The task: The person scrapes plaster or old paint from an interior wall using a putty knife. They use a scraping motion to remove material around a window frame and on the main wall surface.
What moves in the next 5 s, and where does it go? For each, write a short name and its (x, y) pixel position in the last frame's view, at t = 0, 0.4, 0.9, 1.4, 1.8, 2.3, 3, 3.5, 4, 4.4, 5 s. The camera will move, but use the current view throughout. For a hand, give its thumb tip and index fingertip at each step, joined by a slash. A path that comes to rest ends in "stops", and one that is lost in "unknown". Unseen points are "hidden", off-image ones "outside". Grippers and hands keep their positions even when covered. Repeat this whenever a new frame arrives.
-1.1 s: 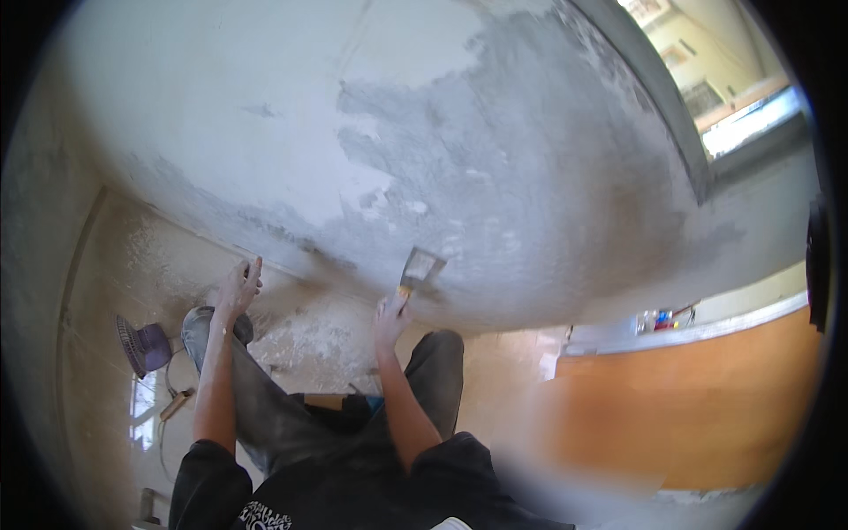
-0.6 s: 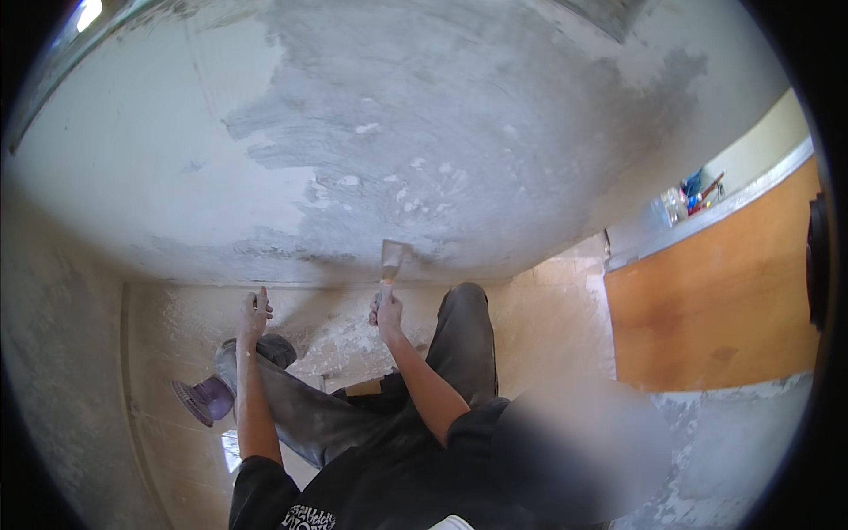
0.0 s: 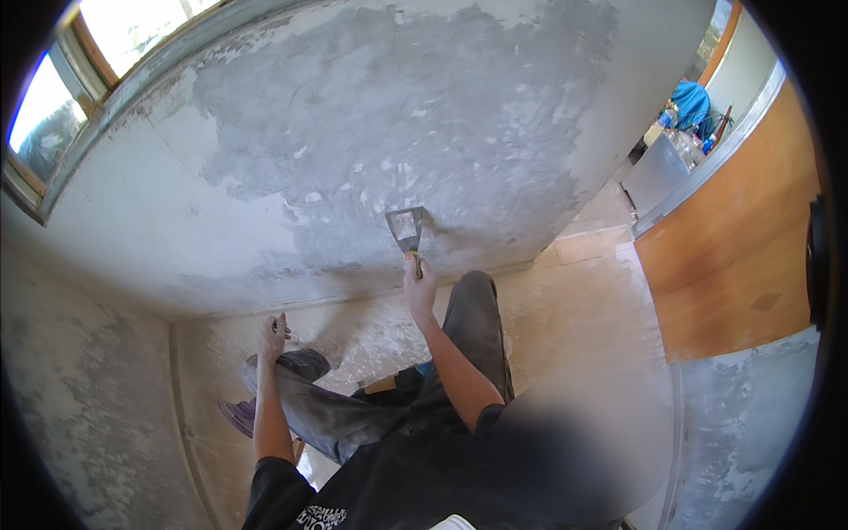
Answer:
metal putty knife: (408, 240) (399, 217) (391, 237) (378, 251) (377, 242) (382, 233) (375, 232) (380, 205) (382, 195) (394, 212) (408, 200)
right hand: (408, 258)/(407, 262) (398, 232)/(398, 239) (392, 250)/(395, 253) (380, 263)/(382, 266) (377, 256)/(383, 263) (382, 246)/(389, 250) (375, 249)/(378, 254) (382, 225)/(385, 232) (382, 213)/(389, 222) (400, 233)/(403, 241) (417, 220)/(433, 230)

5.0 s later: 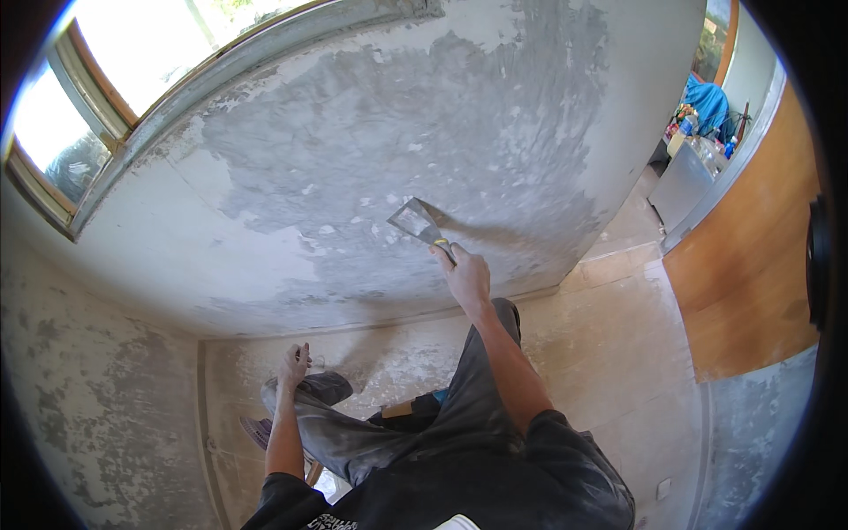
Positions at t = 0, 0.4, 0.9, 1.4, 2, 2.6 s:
metal putty knife: (425, 229) (427, 225) (439, 231) (481, 198) (402, 249) (427, 329)
left hand: (307, 345)/(306, 357) (317, 340)/(314, 351) (308, 345)/(308, 356) (325, 339)/(321, 350) (353, 337)/(341, 325) (402, 330)/(395, 313)
right hand: (433, 249)/(451, 259) (437, 241)/(455, 245) (449, 253)/(457, 248) (499, 217)/(513, 204) (418, 262)/(423, 246) (449, 336)/(444, 321)

